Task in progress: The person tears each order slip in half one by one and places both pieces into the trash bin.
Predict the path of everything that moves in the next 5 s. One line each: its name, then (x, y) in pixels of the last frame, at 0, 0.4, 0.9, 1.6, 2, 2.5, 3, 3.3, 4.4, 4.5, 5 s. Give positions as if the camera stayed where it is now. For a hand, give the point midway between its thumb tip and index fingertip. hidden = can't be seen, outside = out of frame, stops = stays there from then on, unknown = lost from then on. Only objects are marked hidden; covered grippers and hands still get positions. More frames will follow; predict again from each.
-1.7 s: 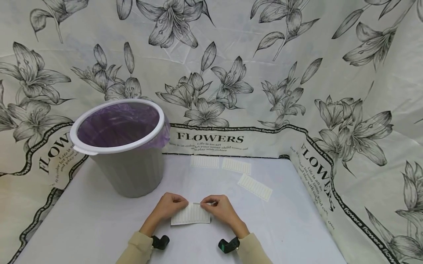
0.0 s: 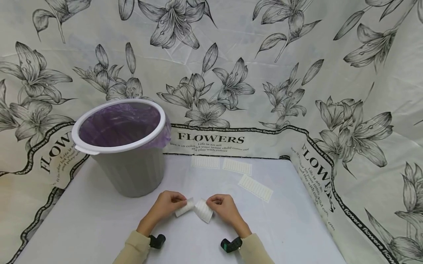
white order slip: (191, 208) (189, 208) (185, 206) (183, 206) (179, 204) (176, 204) (175, 203) (174, 201) (169, 185) (168, 182) (165, 173)
torn half of white order slip: hidden hidden hidden hidden (209, 207) (210, 206) (209, 204) (207, 202) (195, 192) (195, 191) (189, 185)
left hand: (194, 201) (191, 200) (188, 197) (186, 196) (184, 195) (181, 194) (180, 193) (179, 192) (176, 177) (175, 175) (172, 165)
right hand: (214, 202) (215, 201) (217, 200) (218, 199) (221, 199) (222, 198) (221, 195) (218, 194) (207, 183) (206, 182) (200, 177)

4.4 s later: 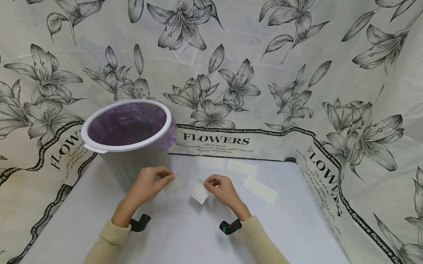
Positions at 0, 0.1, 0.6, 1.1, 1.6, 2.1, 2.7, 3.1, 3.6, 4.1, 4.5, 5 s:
white order slip: (174, 184) (173, 182) (170, 172) (167, 165) (160, 154) (145, 146) (127, 143) (119, 142) (113, 137) (113, 126) (114, 118) (112, 115)
torn half of white order slip: (200, 192) (199, 191) (194, 186) (185, 178) (176, 168) (172, 157) (170, 146) (165, 143) (151, 141) (145, 131) (148, 120) (148, 120)
left hand: (181, 177) (180, 174) (177, 164) (173, 157) (165, 147) (150, 136) (131, 132) (123, 131) (114, 125) (112, 118) (113, 110) (111, 105)
right hand: (211, 183) (211, 182) (205, 177) (197, 168) (189, 159) (186, 149) (183, 138) (176, 134) (161, 132) (155, 121) (159, 111) (161, 113)

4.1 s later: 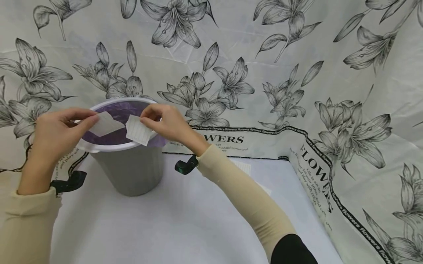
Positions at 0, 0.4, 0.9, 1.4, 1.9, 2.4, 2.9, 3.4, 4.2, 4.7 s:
white order slip: (105, 125) (106, 117) (104, 113) (103, 114) (109, 117) (109, 118) hidden hidden hidden hidden
torn half of white order slip: (139, 130) (141, 119) (141, 119) (143, 125) hidden hidden hidden hidden hidden hidden
left hand: (104, 116) (105, 108) (103, 103) (104, 103) (112, 106) (112, 107) (126, 121) (149, 124) (182, 140) (193, 158)
right hand: (149, 120) (152, 110) (154, 112) (154, 117) (160, 114) (172, 115) (186, 125) (199, 137) (223, 156) (228, 161)

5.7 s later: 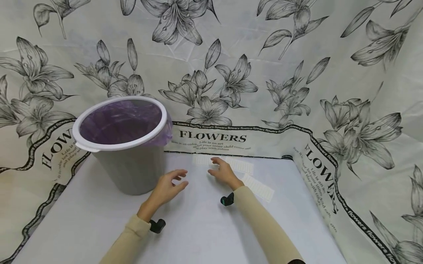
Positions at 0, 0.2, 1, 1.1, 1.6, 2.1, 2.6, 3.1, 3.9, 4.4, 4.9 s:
white order slip: (207, 160) (206, 160) (202, 170) (202, 172) (202, 180) (200, 188) (199, 190) (197, 191) (196, 193) (197, 196) (197, 199)
left hand: (194, 177) (194, 178) (194, 182) (194, 182) (194, 185) (199, 181) (200, 184) (201, 185) (199, 185) (201, 186) (201, 188)
right hand: (216, 164) (216, 164) (215, 175) (215, 177) (213, 188) (211, 193) (210, 192) (206, 185) stops

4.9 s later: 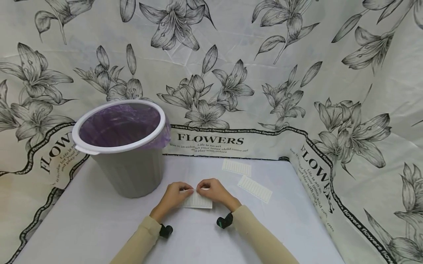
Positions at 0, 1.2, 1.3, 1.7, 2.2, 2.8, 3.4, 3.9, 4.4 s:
white order slip: (196, 200) (194, 203) (194, 203) (193, 203) (192, 203) (191, 201) (189, 199) (185, 198) (183, 198)
left hand: (200, 190) (201, 193) (201, 193) (200, 192) (195, 193) (191, 192) (191, 190) (189, 189) (187, 189)

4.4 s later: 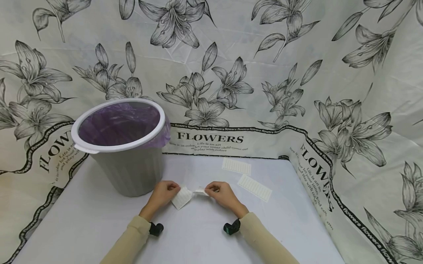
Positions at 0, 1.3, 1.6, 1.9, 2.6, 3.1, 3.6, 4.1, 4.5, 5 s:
white order slip: (183, 197) (177, 196) (177, 196) (175, 196) (174, 192) (175, 187) (176, 181) (176, 178) (173, 174) (166, 168)
torn half of white order slip: hidden (206, 196) (207, 196) (208, 195) (210, 192) (209, 189) (207, 186) (207, 180) (206, 174) (197, 165)
left hand: (187, 188) (181, 186) (180, 186) (180, 185) (179, 181) (180, 176) (183, 170) (184, 169) (181, 165) (174, 158)
right hand: (212, 190) (217, 188) (218, 188) (219, 187) (221, 184) (220, 181) (218, 178) (218, 172) (215, 166) (207, 157)

